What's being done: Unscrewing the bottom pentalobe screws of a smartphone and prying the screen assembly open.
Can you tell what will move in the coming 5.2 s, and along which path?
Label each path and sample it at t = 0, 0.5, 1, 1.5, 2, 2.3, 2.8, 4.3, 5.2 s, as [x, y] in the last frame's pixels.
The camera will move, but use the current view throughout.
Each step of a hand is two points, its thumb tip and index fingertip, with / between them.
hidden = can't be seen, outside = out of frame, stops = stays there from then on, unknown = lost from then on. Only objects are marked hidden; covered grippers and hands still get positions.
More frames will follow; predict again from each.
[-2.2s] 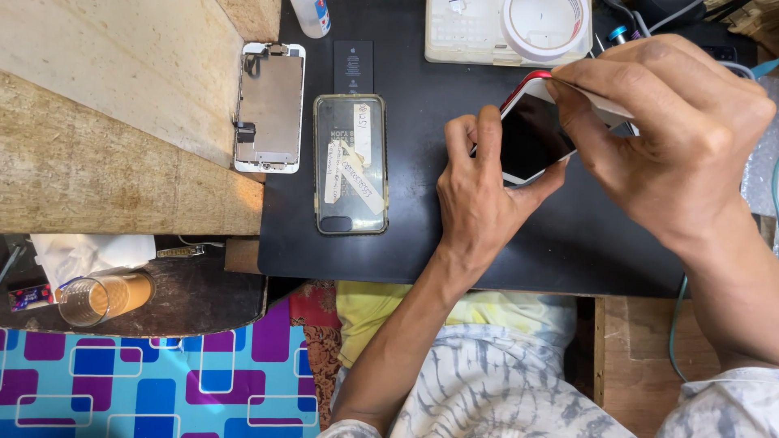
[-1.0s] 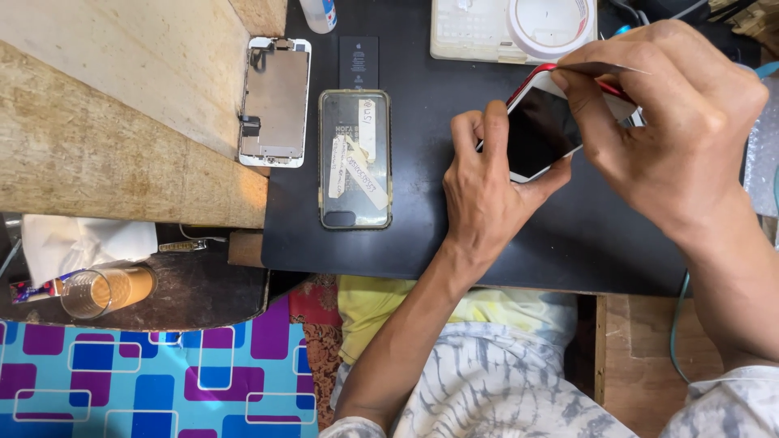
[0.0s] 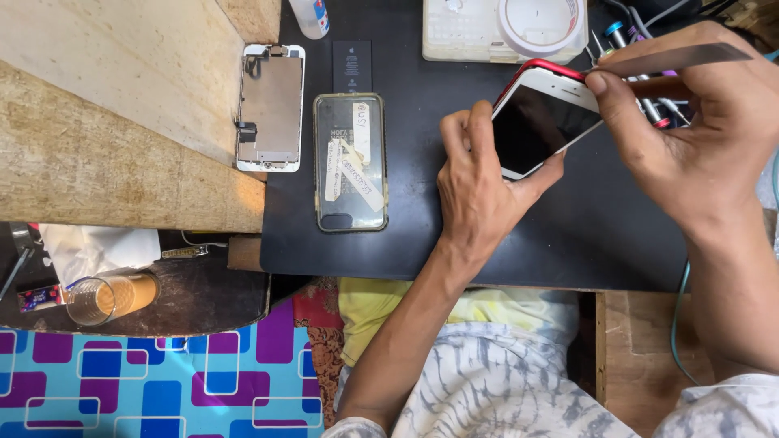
left hand: [560, 152]/[487, 107] [558, 151]/[484, 118] [571, 155]/[507, 116] [524, 153]/[557, 136] [545, 131]/[569, 133] [553, 130]/[571, 134] [523, 129]/[558, 110] [476, 115]/[490, 126] [476, 116]/[490, 125]
right hand: [595, 63]/[605, 69] [596, 50]/[614, 56] [576, 45]/[585, 56] [689, 115]/[709, 112] [656, 131]/[674, 143] [663, 136]/[677, 138] [635, 125]/[642, 127] [577, 126]/[579, 131] [566, 122]/[571, 131]

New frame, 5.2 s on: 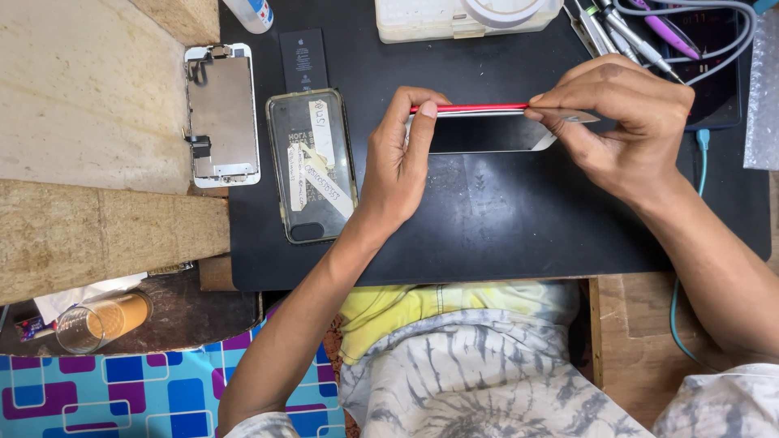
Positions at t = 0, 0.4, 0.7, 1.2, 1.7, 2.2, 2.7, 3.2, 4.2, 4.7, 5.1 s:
left hand: [428, 104]/[448, 111] [426, 104]/[446, 113] [453, 126]/[451, 108] [476, 136]/[454, 111] [479, 137]/[456, 111] [472, 135]/[457, 112] [481, 146]/[454, 111] [468, 144]/[454, 111] stops
right hand: [531, 99]/[537, 110] [521, 102]/[534, 105] [522, 103]/[532, 106] [525, 104]/[534, 109] [528, 105]/[544, 112] [501, 110]/[504, 110] [499, 121]/[492, 119] [507, 108]/[502, 114] [518, 112]/[524, 115] [532, 137]/[524, 122] [543, 107]/[554, 110]

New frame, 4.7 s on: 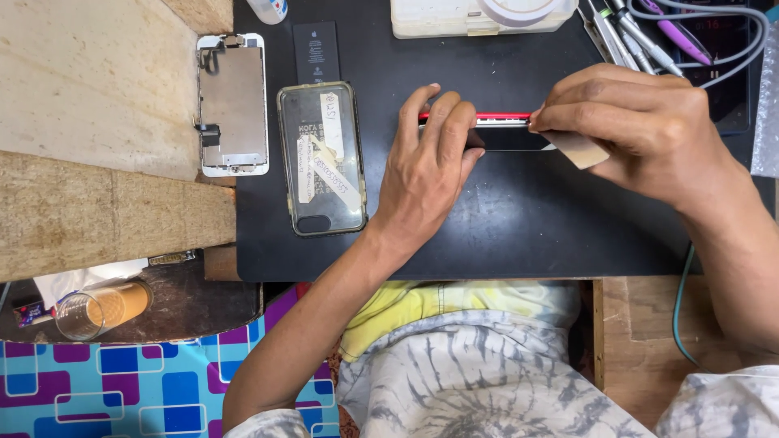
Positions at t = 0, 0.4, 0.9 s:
left hand: [476, 140]/[468, 113] [479, 141]/[472, 111] [479, 124]/[481, 97]
right hand: [548, 138]/[539, 124] [558, 109]/[569, 112] [619, 152]/[640, 129]

